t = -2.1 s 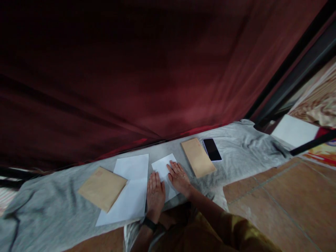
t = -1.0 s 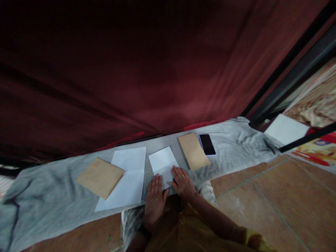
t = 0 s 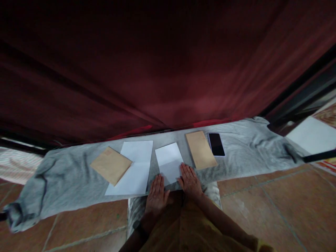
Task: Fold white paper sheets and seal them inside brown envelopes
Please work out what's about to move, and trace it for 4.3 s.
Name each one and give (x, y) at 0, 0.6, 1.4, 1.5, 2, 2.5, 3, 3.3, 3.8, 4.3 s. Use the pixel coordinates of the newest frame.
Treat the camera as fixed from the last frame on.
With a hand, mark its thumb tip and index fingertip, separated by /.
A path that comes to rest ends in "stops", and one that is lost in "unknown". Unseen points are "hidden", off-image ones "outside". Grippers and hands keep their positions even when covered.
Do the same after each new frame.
left hand: (168, 190)/(164, 177) (171, 170)/(167, 159) (172, 170)/(167, 159) (171, 170)/(167, 159) (170, 158)/(167, 150) (166, 161)/(162, 152) (167, 189)/(169, 177) (167, 191)/(169, 179) (167, 192)/(170, 180) (176, 195)/(176, 180)
right hand: (179, 179)/(180, 166) (180, 178)/(182, 165) (171, 155)/(173, 147) (172, 154)/(174, 146) (172, 155)/(173, 146) (172, 155)/(173, 146) (172, 155)/(174, 146) (170, 159)/(172, 149) (180, 187)/(179, 174) (187, 187)/(185, 174)

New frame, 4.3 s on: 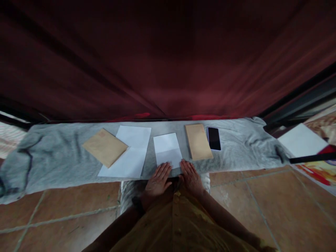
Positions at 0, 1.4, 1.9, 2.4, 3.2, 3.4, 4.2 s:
left hand: (169, 182)/(171, 168) (157, 166)/(154, 159) (160, 165)/(157, 157) (157, 166)/(155, 159) (164, 167)/(165, 158) (177, 160)/(177, 150) (165, 147)/(162, 139)
right hand: (181, 176)/(180, 164) (173, 177)/(173, 166) (178, 166)/(173, 157) (174, 171)/(169, 165) (176, 172)/(170, 167) stops

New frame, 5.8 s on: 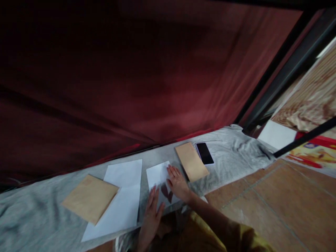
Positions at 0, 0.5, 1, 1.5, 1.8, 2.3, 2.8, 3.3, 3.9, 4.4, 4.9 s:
folded white paper sheet: (163, 184) (162, 185) (160, 164) (164, 185) (165, 187) stops
left hand: (160, 202)/(157, 188) (153, 179)/(151, 178) (149, 168)/(149, 167) (149, 203)/(160, 197) (153, 200)/(161, 188) (171, 180)/(170, 170) (161, 180)/(158, 170) (164, 190)/(164, 177) (164, 181)/(165, 171) (160, 179)/(157, 169) (160, 181)/(159, 170)
right hand: (167, 180)/(166, 168) (169, 201)/(165, 189) (174, 162)/(171, 156) (181, 200)/(170, 190) (184, 204)/(173, 193) (181, 206)/(172, 192) (182, 203)/(173, 193) (161, 187)/(158, 176) (167, 178)/(165, 168) (166, 176)/(165, 168) (164, 177)/(164, 167)

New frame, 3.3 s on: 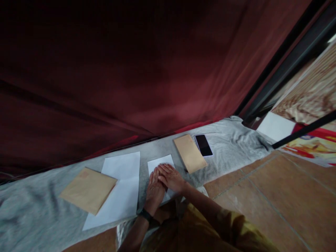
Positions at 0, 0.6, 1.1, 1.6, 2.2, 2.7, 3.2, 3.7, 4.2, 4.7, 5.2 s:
left hand: (163, 181)/(163, 169) (163, 173)/(164, 163) (158, 171)/(156, 162) (159, 173)/(158, 162) (169, 196)/(167, 182) (167, 209)/(162, 193) (161, 215)/(155, 198) (166, 182)/(162, 169) (159, 180)/(154, 170) (162, 173)/(160, 164) (160, 173)/(155, 163)
right hand: (160, 179)/(157, 168) (166, 170)/(163, 161) (165, 168)/(164, 160) (163, 169)/(163, 160) (166, 168)/(167, 157) (161, 181)/(160, 169) (180, 196)/(178, 182) (170, 195)/(168, 181) (166, 182)/(165, 171) (166, 171)/(167, 160) (166, 170)/(167, 160)

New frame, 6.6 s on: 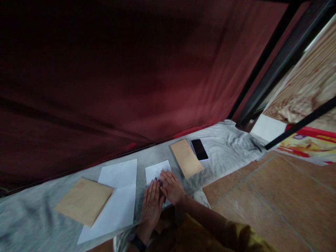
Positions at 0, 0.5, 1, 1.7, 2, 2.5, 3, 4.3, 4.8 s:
folded white paper sheet: (161, 184) (161, 184) (161, 185) (159, 178) (160, 177) (159, 178) (159, 176) (160, 180) (152, 161)
left hand: (161, 197)/(160, 184) (156, 214)/(153, 197) (147, 185)/(145, 182) (149, 177)/(148, 178) (161, 195)/(157, 182) (161, 211)/(155, 195) (167, 211)/(166, 195) (145, 170)/(144, 170) (143, 158)/(142, 157)
right hand: (161, 188)/(160, 175) (168, 195)/(168, 180) (176, 208)/(169, 196) (167, 203)/(163, 190) (167, 204)/(164, 190) (178, 200)/(175, 187) (167, 198)/(166, 185) (167, 169)/(167, 162) unknown

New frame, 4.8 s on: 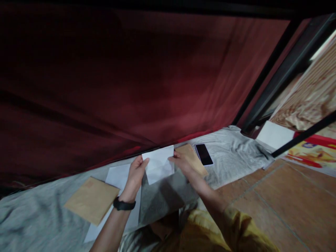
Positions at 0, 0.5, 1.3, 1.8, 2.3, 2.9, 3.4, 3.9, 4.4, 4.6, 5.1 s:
folded white paper sheet: (159, 163) (166, 180) (166, 184) stops
left hand: (151, 160)/(149, 159) (153, 203)/(162, 197) (167, 185)/(168, 174) (165, 190)/(164, 179) (169, 197)/(168, 185) (167, 199)/(168, 186) (160, 218)/(161, 202) (162, 216)/(166, 200) (167, 211)/(164, 196) (169, 209)/(165, 193) (168, 207)/(165, 192)

